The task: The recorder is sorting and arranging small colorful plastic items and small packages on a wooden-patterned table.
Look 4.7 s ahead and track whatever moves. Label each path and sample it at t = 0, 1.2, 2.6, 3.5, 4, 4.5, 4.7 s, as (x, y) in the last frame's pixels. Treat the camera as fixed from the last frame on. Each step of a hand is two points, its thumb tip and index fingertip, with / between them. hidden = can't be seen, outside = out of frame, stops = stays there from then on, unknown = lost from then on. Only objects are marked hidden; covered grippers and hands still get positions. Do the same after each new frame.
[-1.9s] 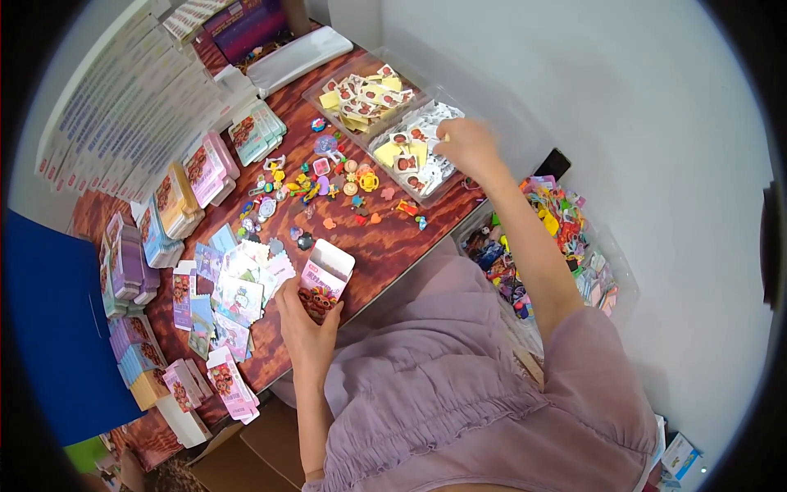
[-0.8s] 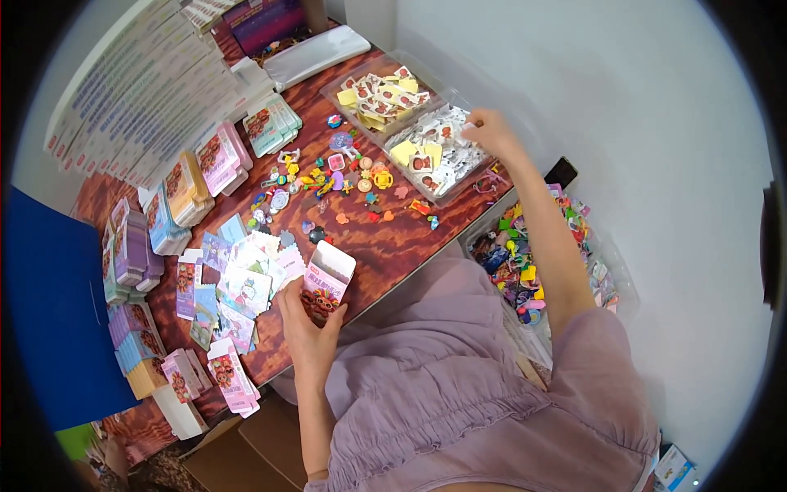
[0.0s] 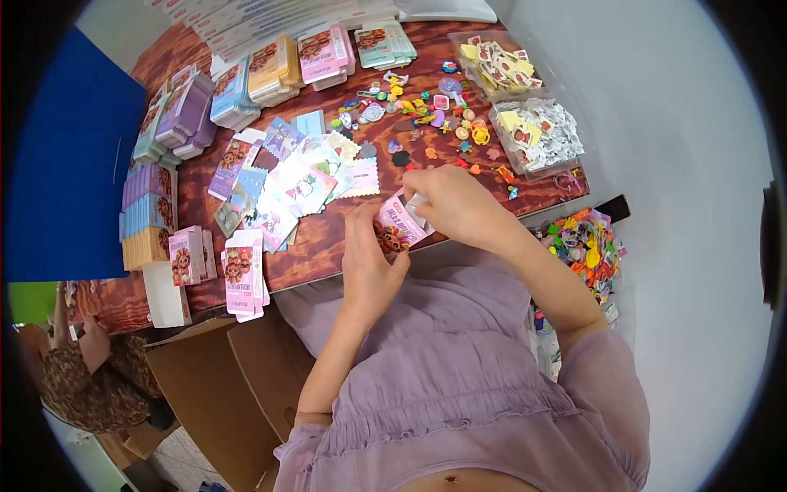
pink cartoon carton: (401, 224) (393, 219) (410, 258) (403, 275) (278, 258) (175, 254) (173, 259)
left hand: (399, 251)/(377, 207) (410, 246)/(367, 211) (394, 258)/(382, 219) (391, 269)/(397, 236) (310, 275)/(254, 238) (222, 259)/(194, 244) (266, 268)/(220, 252)
right hand: (417, 207)/(413, 195) (415, 231)/(415, 208) (419, 232)/(419, 232) (427, 250)/(419, 244) (416, 306)/(408, 306) (375, 288)/(372, 259) (386, 312)/(378, 300)

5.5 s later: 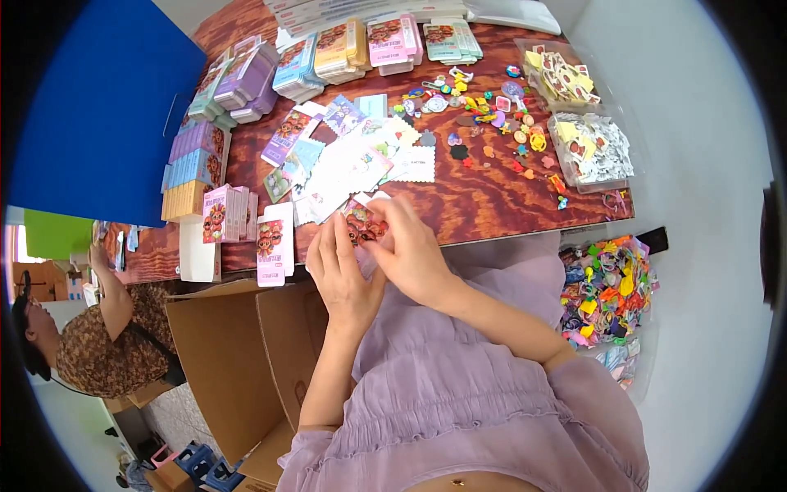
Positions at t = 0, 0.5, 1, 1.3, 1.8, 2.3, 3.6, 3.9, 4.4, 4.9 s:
pink cartoon carton: (363, 229) (375, 262) (402, 274) (420, 254) (415, 261) (421, 274) (379, 231) (370, 234) (416, 178) (377, 163)
pile of small colorful trinkets: (477, 111) (477, 111) (477, 111) (477, 111) (477, 111) (477, 111) (492, 113) (485, 114) (483, 138) (483, 147)
left hand: (373, 256)/(340, 215) (393, 291)/(395, 252) (390, 262)/(401, 244) (386, 259)/(382, 227) (388, 269)/(379, 232) (393, 273)/(373, 228) (405, 261)/(365, 208) (393, 260)/(359, 216) (420, 196)/(413, 165) (381, 179)/(374, 154)
right hand: (371, 239)/(371, 209) (392, 256)/(396, 250) (410, 262)/(398, 253) (425, 228)/(428, 211) (425, 242)/(429, 236) (413, 243)/(419, 238) (415, 119)/(420, 104) (409, 127)/(404, 110) (440, 107)/(446, 84) (466, 71)/(479, 64)

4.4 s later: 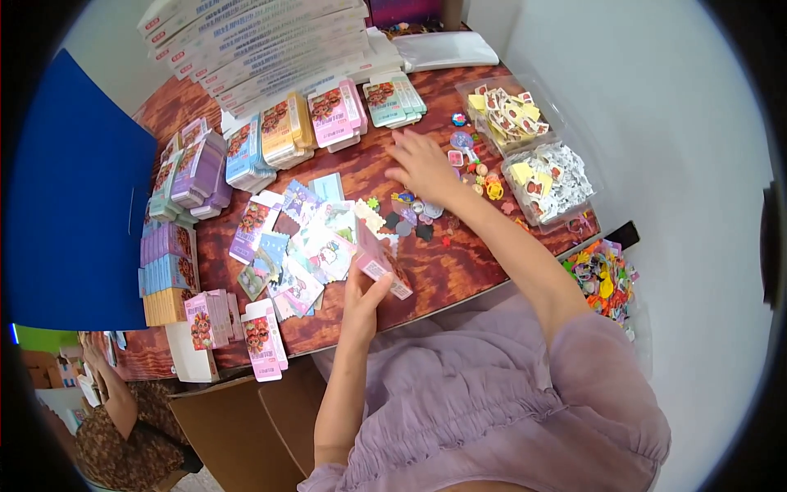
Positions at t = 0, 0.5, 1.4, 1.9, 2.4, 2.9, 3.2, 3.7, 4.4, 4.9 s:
pink cartoon carton: (381, 261) (341, 253) (339, 251) (335, 247) (335, 247) (337, 245) (334, 245) (331, 245) (325, 245) (318, 243)
pile of small colorful trinkets: (437, 194) (438, 200) (435, 204) (426, 211) (432, 210) (424, 210) (415, 214) (420, 214) stops
left hand: (389, 277)/(375, 242) (347, 266)/(334, 238) (341, 262)/(333, 237) (336, 257)/(330, 233) (335, 256)/(332, 232) (337, 254)/(333, 230) (332, 253)/(331, 229) (334, 253)/(330, 227) (321, 255)/(324, 229) (316, 253)/(322, 226)
right hand: (389, 172)/(391, 147) (407, 126)/(420, 116) (430, 145)/(441, 130) (437, 167)/(447, 151) (454, 140)/(451, 132) (470, 171)/(466, 168) (444, 195)/(439, 195) (470, 219)/(466, 218) (500, 238)/(501, 230) (537, 311)/(537, 311)

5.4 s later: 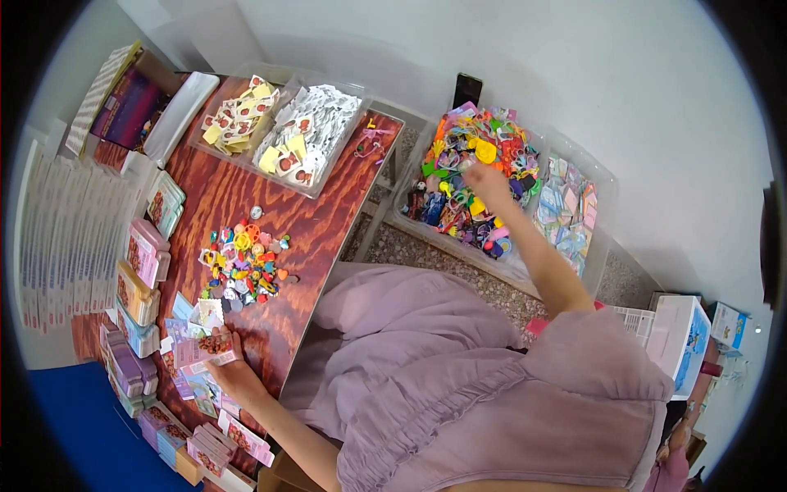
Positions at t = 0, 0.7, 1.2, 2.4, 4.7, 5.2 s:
pink cartoon carton: (207, 348) (202, 356) (201, 358) (205, 353) (223, 341) (223, 342)
bunch of colorful toys and cords: hidden (503, 149) (509, 160) (527, 143) (210, 196) (201, 194)
left hand: (204, 362)/(203, 335) (193, 369)/(194, 345) (198, 371)/(201, 342) (203, 369)/(200, 341) (224, 351)/(222, 329) (223, 350)/(220, 328)
right hand: (464, 183)/(466, 176) (464, 156)/(463, 140) (494, 163)/(506, 147) (540, 132)/(536, 120) (201, 182)/(186, 174) (238, 190)/(222, 191)

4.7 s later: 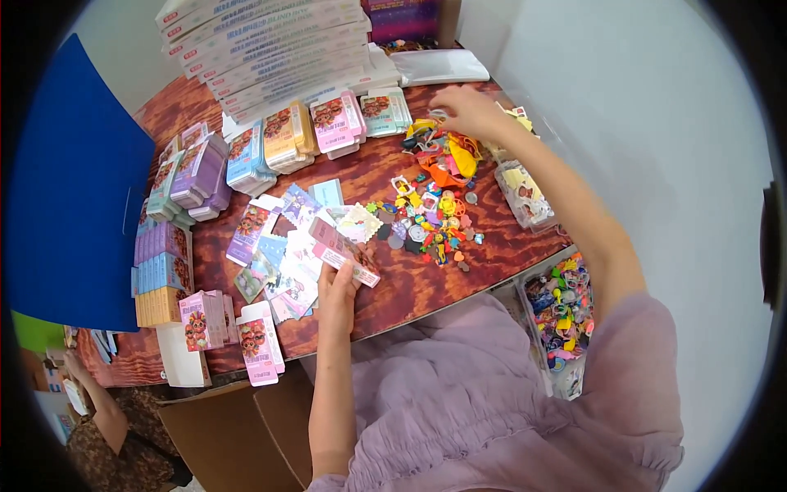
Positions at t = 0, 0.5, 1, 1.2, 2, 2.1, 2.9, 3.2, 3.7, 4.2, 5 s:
pink cartoon carton: (344, 252) (345, 253) (345, 252) (347, 251) (346, 251) (347, 250) (344, 334) (358, 348) (375, 368) (359, 348) (326, 361)
bunch of colorful toys and cords: (443, 150) (435, 141) (433, 140) (436, 138) (425, 144) (423, 146) (442, 155) stops
red fabric pouch: hidden hidden hidden (461, 147) (420, 168) (428, 174) (460, 90) (509, 144) (535, 230) (498, 261) (329, 245)
left hand: (344, 261)/(345, 243) (346, 260)/(348, 241) (346, 259)/(348, 242) (347, 259)/(350, 242) (347, 259)/(349, 240) (348, 258)/(351, 240) (345, 349)/(344, 320) (360, 365)/(355, 331) (396, 383)/(356, 334) (384, 376)/(345, 332) (354, 384)/(314, 351)
right hand: (443, 134)/(433, 115) (461, 169)/(448, 156) (444, 172)/(441, 163) (458, 140)/(459, 139) (444, 167)/(433, 161) (444, 163)/(438, 157) (483, 53)/(473, 67) (522, 90)/(488, 101) (519, 173)/(516, 198) (459, 231)/(442, 231) (313, 194)/(292, 202)

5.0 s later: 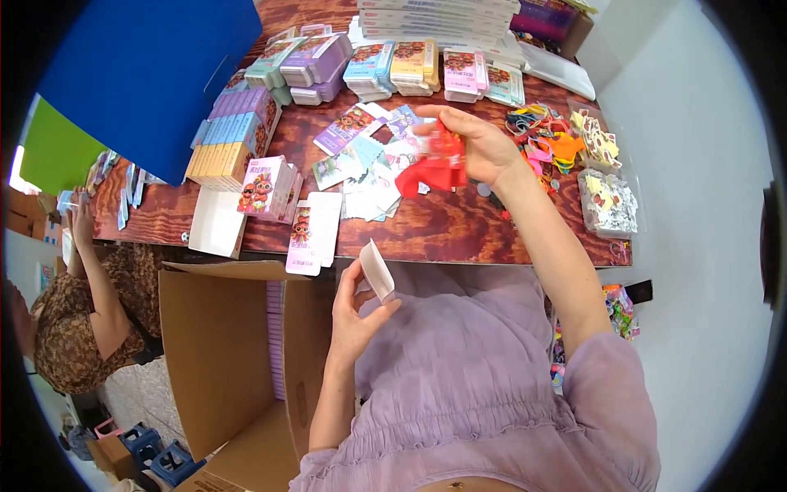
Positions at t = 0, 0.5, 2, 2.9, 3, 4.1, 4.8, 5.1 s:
pink cartoon carton: (378, 272) (374, 273) (415, 255) (444, 260) (455, 264) (454, 250) (460, 234) (481, 231)
red fabric pouch: (435, 162) (442, 185) (561, 271) (537, 271) (548, 272) (454, 262) (471, 251) (500, 240)
illustrated card: (401, 153) (401, 151) (416, 253) (446, 253) (457, 260) hidden hidden hidden
small orange trinket: hidden hidden (565, 231) (530, 224) (547, 218) (470, 255) hidden hidden
left hand: (395, 305)/(368, 258) (394, 306)/(365, 259) (424, 288)/(400, 244) (440, 285)/(429, 239) (447, 287)/(438, 243) (449, 279)/(439, 236) (452, 264)/(449, 218) (481, 260)/(476, 213)
right hand: (445, 111)/(416, 113) (407, 160)/(414, 136) (553, 228)/(555, 228) (523, 226)/(532, 222) (540, 216)/(547, 214) (483, 265)/(481, 247) (478, 260)/(488, 230) (502, 255)/(510, 225)

